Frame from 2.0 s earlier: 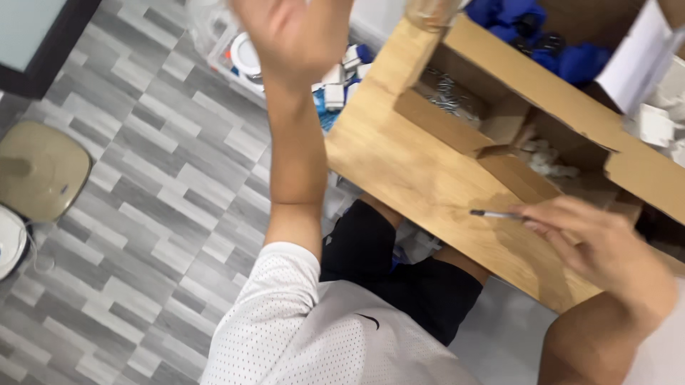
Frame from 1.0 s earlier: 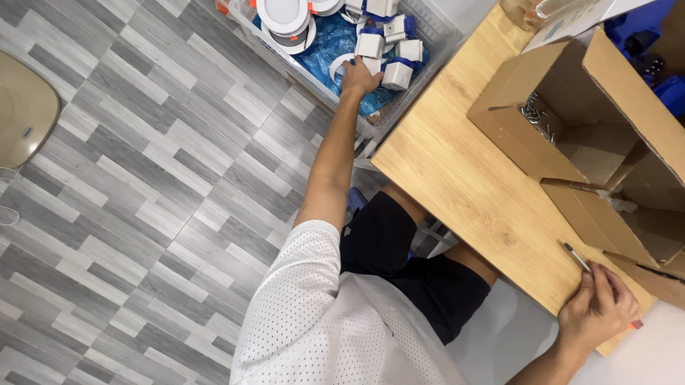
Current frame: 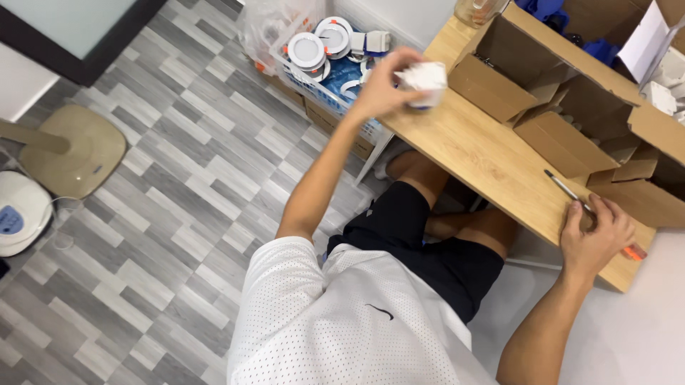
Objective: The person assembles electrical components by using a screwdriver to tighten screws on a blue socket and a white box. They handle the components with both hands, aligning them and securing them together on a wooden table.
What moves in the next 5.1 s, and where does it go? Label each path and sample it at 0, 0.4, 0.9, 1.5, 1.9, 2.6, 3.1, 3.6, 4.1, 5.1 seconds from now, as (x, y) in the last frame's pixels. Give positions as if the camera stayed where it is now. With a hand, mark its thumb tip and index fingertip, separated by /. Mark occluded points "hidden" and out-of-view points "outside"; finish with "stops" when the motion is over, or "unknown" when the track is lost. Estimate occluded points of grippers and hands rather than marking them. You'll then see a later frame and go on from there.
orange-handled screwdriver: (590, 211) (595, 221) (589, 207) (596, 193) (606, 199) (603, 204) (603, 206) (607, 210) (607, 207) (590, 219)
white box with blue socket: (424, 84) (497, 158) (484, 187) (476, 196) (487, 198) (495, 193) (502, 189) (501, 182) stops
small white plastic cap: hidden hidden (511, 179) (525, 177) (536, 179) (536, 179) (543, 176) (564, 147) (592, 110) hidden
left hand: (430, 96)/(425, 64) (497, 179)/(508, 152) (503, 200)/(525, 177) (529, 187)/(520, 169) (536, 191)/(527, 174) (534, 191)/(520, 174) (543, 185)/(549, 176) (557, 148)/(578, 145) (578, 115)/(598, 119) (572, 210)/(611, 216)
right hand: (578, 203)/(589, 198) (580, 210)/(592, 203) (572, 202)/(581, 198) (582, 192)/(589, 189) (593, 201)/(603, 198) (590, 204)/(601, 201) (590, 205)/(600, 202) (595, 208)/(605, 204) (598, 205)/(604, 204) (604, 234)/(618, 231)

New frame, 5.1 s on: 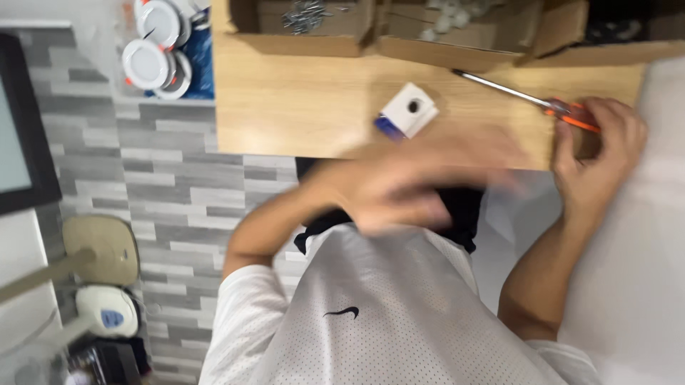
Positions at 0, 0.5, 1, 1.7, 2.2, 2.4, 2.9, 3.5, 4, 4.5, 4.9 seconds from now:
orange-handled screwdriver: (541, 104) (535, 102) (544, 115) (550, 161) (510, 171) (506, 169) (501, 170) stops
white box with blue socket: (407, 113) (407, 113) (407, 113) (393, 113) (389, 128) (387, 130) stops
right hand: (564, 118)/(583, 104) (556, 117)/(575, 107) (562, 132)/(586, 125) (606, 187)/(612, 174) (564, 182)/(569, 175) (559, 179)/(563, 172) (557, 170)/(543, 168) (526, 187)/(544, 178) (539, 181)/(539, 171) (546, 164)/(533, 169) (534, 186)/(552, 175)

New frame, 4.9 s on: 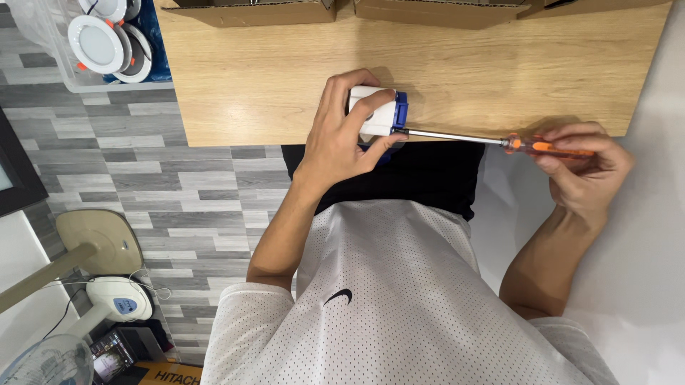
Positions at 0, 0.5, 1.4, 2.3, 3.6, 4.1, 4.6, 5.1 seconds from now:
orange-handled screwdriver: (502, 142) (502, 146) (505, 145) (508, 149) (506, 146) (512, 143) (529, 138) (552, 119)
left hand: (407, 133)/(391, 93) (409, 134)/(392, 94) (409, 136)/(391, 94) (408, 135)/(392, 95) (407, 132)/(394, 94) (412, 140)/(406, 112) (403, 92)/(391, 78) (342, 21)/outside
right hand: (540, 159)/(559, 145) (544, 157)/(551, 142) (546, 159)/(561, 148) (537, 168)/(564, 157) (534, 168)/(554, 161) (544, 165)/(566, 163) (564, 162)/(589, 162) (586, 159)/(604, 151)

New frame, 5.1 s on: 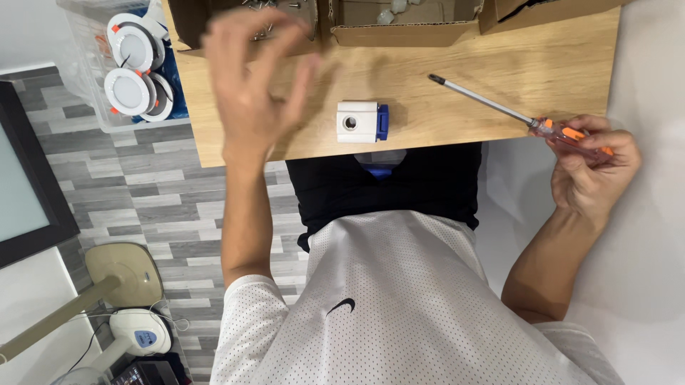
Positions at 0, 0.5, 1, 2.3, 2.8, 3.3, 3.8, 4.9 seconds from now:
orange-handled screwdriver: (530, 122) (532, 129) (515, 139) (494, 147) stops
white box with blue socket: (362, 122) (366, 125) (374, 125) stops
left hand: (319, 50)/(302, 29) (387, 149)/(376, 103) (392, 145)/(387, 121) (400, 150)/(394, 124) (400, 150)/(395, 124) (401, 150)/(395, 124) (401, 150)/(395, 123) (393, 143)/(395, 123)
right hand: (567, 156)/(584, 148) (597, 144)/(609, 131) (581, 140)/(587, 135) (538, 159)/(534, 133) (528, 163)/(544, 144) (536, 154)/(545, 141) (541, 141)/(536, 140) (553, 147)/(535, 135)

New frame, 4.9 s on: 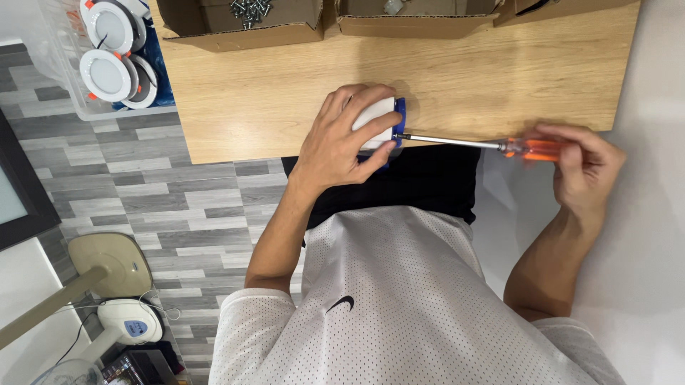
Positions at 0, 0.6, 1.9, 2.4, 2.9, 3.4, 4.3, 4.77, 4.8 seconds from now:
orange-handled screwdriver: (500, 145) (500, 143) (509, 145) (513, 140) (524, 130) (508, 141) (494, 147) stops
white box with blue socket: (378, 123) (378, 123) (381, 116) (387, 117) (389, 117) (390, 108) (394, 111) stops
left hand: (396, 139)/(399, 118) (394, 136)/(398, 116) (407, 128)/(405, 129) (277, 3)/(261, 16) (409, 135)/(398, 92) (411, 128)/(405, 106) (406, 128)/(411, 114) stops
right hand: (560, 146)/(540, 132) (550, 158)/(549, 133) (554, 164)/(559, 146) (541, 165)/(568, 148) (588, 149)/(594, 137) (573, 151)/(577, 141) (541, 153)/(537, 141) (547, 164)/(543, 131) (548, 154)/(538, 131)

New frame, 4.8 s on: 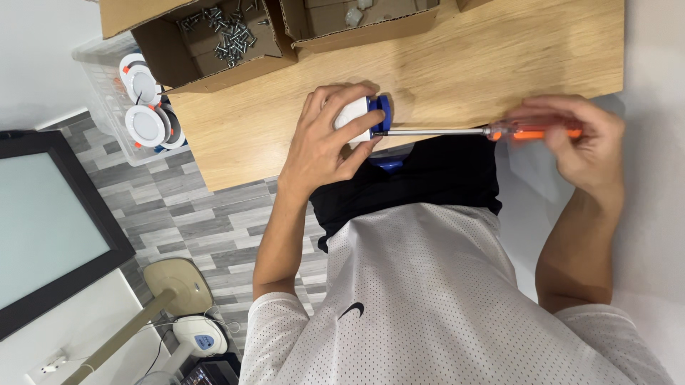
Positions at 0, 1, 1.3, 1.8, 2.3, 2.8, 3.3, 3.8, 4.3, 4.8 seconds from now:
orange-handled screwdriver: (484, 132) (488, 129) (485, 131) (486, 130) (489, 126) (488, 128) (489, 131) (492, 126) (492, 128) (503, 124)
right hand: (539, 132)/(528, 110) (525, 140)/(543, 120) (545, 109)/(528, 114) (543, 118)/(530, 106) (530, 136)/(540, 111) (525, 138)/(544, 119) (534, 132)/(541, 120) (529, 136)/(544, 115) (532, 137)/(549, 125) (548, 139)/(566, 134)

